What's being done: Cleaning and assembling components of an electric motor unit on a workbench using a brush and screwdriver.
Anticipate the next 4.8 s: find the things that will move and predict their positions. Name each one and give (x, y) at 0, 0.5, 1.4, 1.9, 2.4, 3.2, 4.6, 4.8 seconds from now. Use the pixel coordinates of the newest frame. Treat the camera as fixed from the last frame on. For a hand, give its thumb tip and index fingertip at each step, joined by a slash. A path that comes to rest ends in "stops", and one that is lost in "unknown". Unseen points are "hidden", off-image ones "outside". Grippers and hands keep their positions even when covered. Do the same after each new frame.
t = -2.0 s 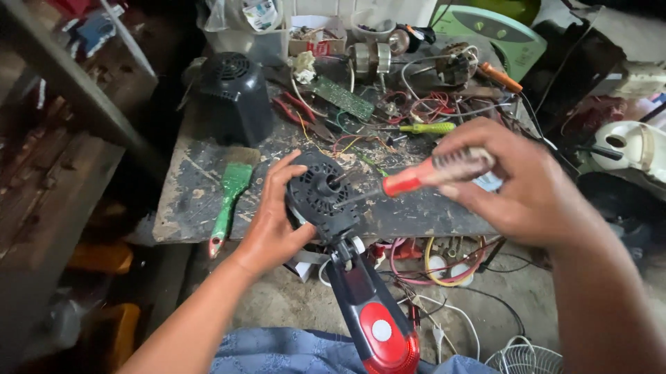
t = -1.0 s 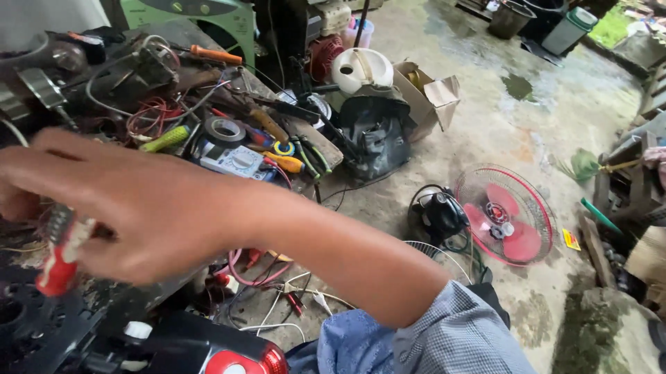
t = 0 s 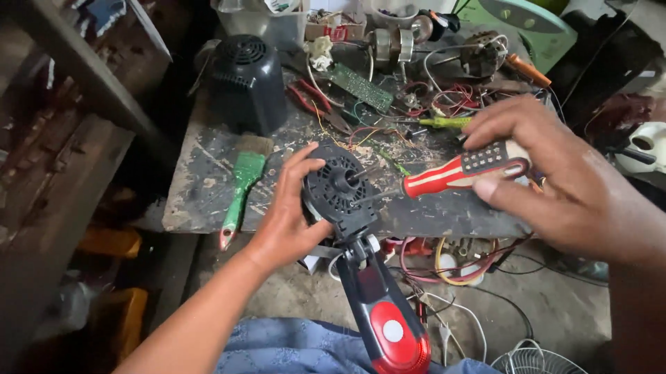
flag-patterned screwdriver: (442, 177) (441, 178) (475, 183) (499, 191) (453, 182) (446, 181) stops
left hand: (323, 219)/(323, 165) (325, 217)/(324, 168) (326, 217)/(313, 161) (335, 226)/(325, 165) (329, 216)/(327, 166) stops
right hand: (481, 183)/(468, 151) (468, 148)/(476, 156) (501, 159)/(472, 138) (532, 185)/(484, 143) (483, 160)/(475, 163) (465, 163)/(481, 171) (471, 189)/(471, 162) (473, 172)/(467, 160)

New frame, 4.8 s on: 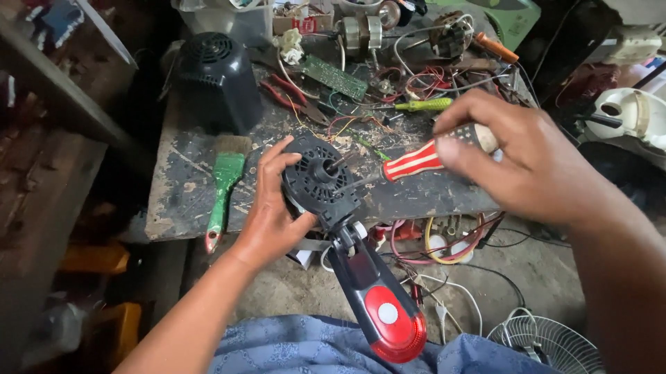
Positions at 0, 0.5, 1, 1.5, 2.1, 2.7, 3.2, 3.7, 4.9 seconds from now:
flag-patterned screwdriver: (418, 161) (419, 161) (418, 159) (420, 160) (477, 160) (481, 156) (432, 110) (407, 121) (400, 124)
black fan motor with black and red neck: (339, 220) (340, 221) (341, 216) (342, 218) (345, 213) (351, 208) (343, 216) (335, 215) (337, 218)
left hand: (309, 212)/(300, 161) (310, 211)/(301, 162) (312, 206)/(297, 160) (312, 206)/(300, 158) (315, 203)/(304, 157) (288, 166)/(305, 155) (321, 149)/(296, 161) (309, 141)/(310, 127) (284, 155)/(308, 148)
right hand: (442, 150)/(436, 139) (437, 150)/(448, 138) (434, 141)/(447, 141) (436, 167)/(434, 142) (491, 166)/(495, 153) (500, 159)/(502, 147) (461, 113)/(464, 93) (437, 121)/(438, 101) (428, 137)/(429, 108)

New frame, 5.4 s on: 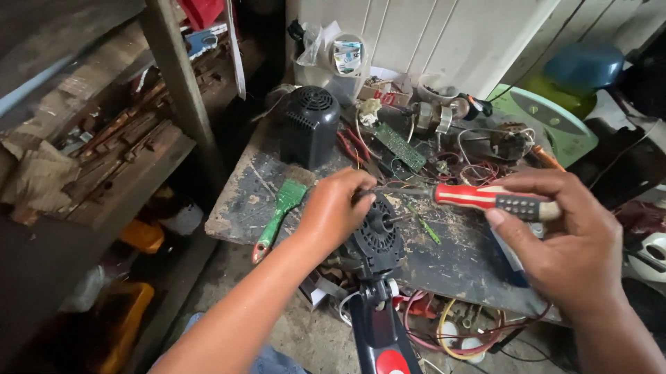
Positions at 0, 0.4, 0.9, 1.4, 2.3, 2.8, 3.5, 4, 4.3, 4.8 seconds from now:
flag-patterned screwdriver: (468, 197) (478, 199) (469, 197) (464, 194) (470, 202) (471, 199) (466, 206) (465, 204) (462, 202) (461, 209)
black fan motor with black and red neck: (377, 270) (383, 265) (386, 260) (385, 263) (387, 266) (389, 268) (387, 271) (382, 275) stops
left hand: (370, 202)/(377, 188) (363, 188)/(371, 170) (357, 190)/(367, 168) (363, 185)/(373, 168) (363, 182)/(379, 176) (359, 182)/(376, 181) (355, 181)/(371, 182) (352, 200)/(368, 184) (364, 204)/(368, 181) (359, 209)/(364, 172)
right hand: (491, 210)/(504, 184) (503, 207)/(514, 187) (487, 204)/(496, 181) (485, 207)/(484, 181) (488, 207)/(484, 196) (502, 193)/(484, 178) (491, 186)/(493, 198) (491, 183)/(489, 178) (484, 193)/(489, 179) (491, 214)/(496, 189)

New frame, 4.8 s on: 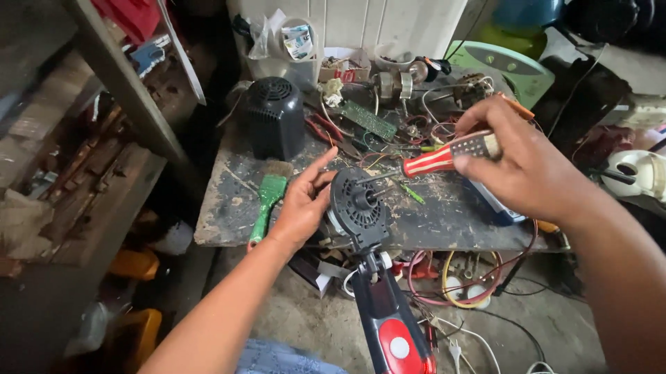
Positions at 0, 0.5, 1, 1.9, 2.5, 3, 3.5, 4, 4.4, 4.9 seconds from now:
left hand: (339, 185)/(335, 149) (343, 186)/(342, 155) (342, 185)/(340, 158) (337, 188)/(342, 157) (335, 189)/(342, 161) (347, 206)/(347, 172) (370, 241)/(348, 168) stops
right hand: (458, 160)/(459, 136) (457, 165)/(458, 139) (443, 131)/(451, 140) (448, 162)/(445, 143) (454, 162)/(449, 143) (445, 134)/(457, 147) (457, 157)/(448, 136) (446, 138)/(454, 150) (451, 157)/(444, 141) (442, 144)/(454, 146)

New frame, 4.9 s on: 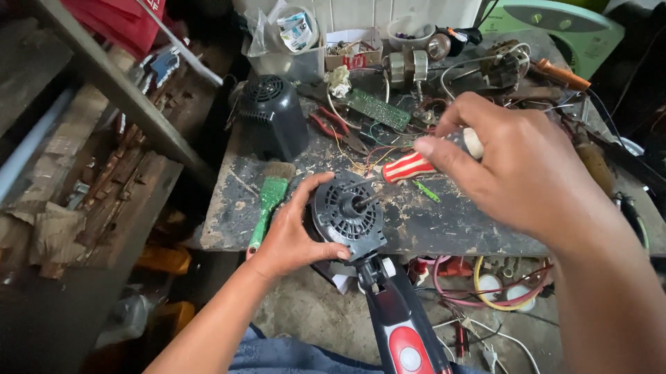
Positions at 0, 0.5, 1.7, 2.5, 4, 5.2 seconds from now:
flag-patterned screwdriver: (411, 165) (416, 162) (409, 164) (465, 187) (466, 239) (465, 248)
black fan motor with black and red neck: (365, 249) (367, 249) (365, 249) (365, 254) (373, 262) (370, 260)
left hand: (350, 255)/(332, 177) (351, 257)/(332, 175) (351, 254)/(333, 174) (352, 249)/(333, 176) (361, 260)/(352, 187) (360, 256)/(350, 184)
right hand: (421, 147)/(443, 146) (429, 145)/(440, 146) (418, 157)/(425, 142) (478, 183)/(484, 163) (491, 241)/(494, 225) (507, 269)/(489, 261)

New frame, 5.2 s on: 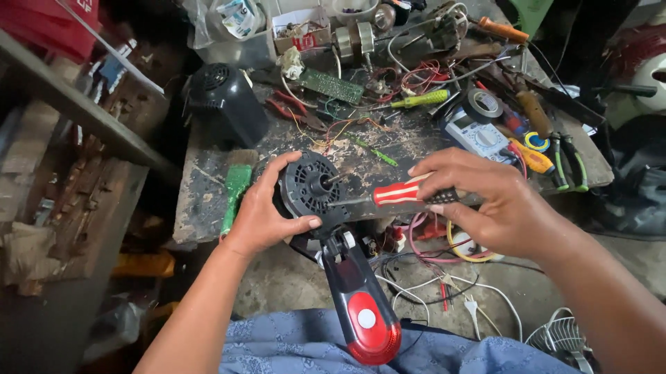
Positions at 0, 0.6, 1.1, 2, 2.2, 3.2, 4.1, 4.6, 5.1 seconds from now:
flag-patterned screwdriver: (401, 193) (391, 198) (390, 197) (389, 200) (395, 192) (421, 175) (410, 165) (410, 165) hidden
black fan motor with black and red neck: (328, 223) (327, 223) (326, 223) (325, 224) (325, 224) (326, 224) (303, 234) (304, 221) (319, 163)
left hand: (318, 221)/(300, 155) (319, 222)/(299, 155) (320, 221)/(300, 155) (319, 222)/(298, 155) (319, 222)/(298, 156) (317, 220)/(299, 155) (311, 223)/(292, 154) (297, 194)/(269, 141) (236, 151)/(211, 128)
right hand: (439, 206)/(420, 201) (445, 211)/(403, 214) (408, 215)/(395, 187) (434, 215)/(404, 216) (424, 205)/(408, 189) (443, 174)/(439, 152) (335, 256)/(343, 198) (298, 234)/(311, 186) (333, 173)/(295, 131)

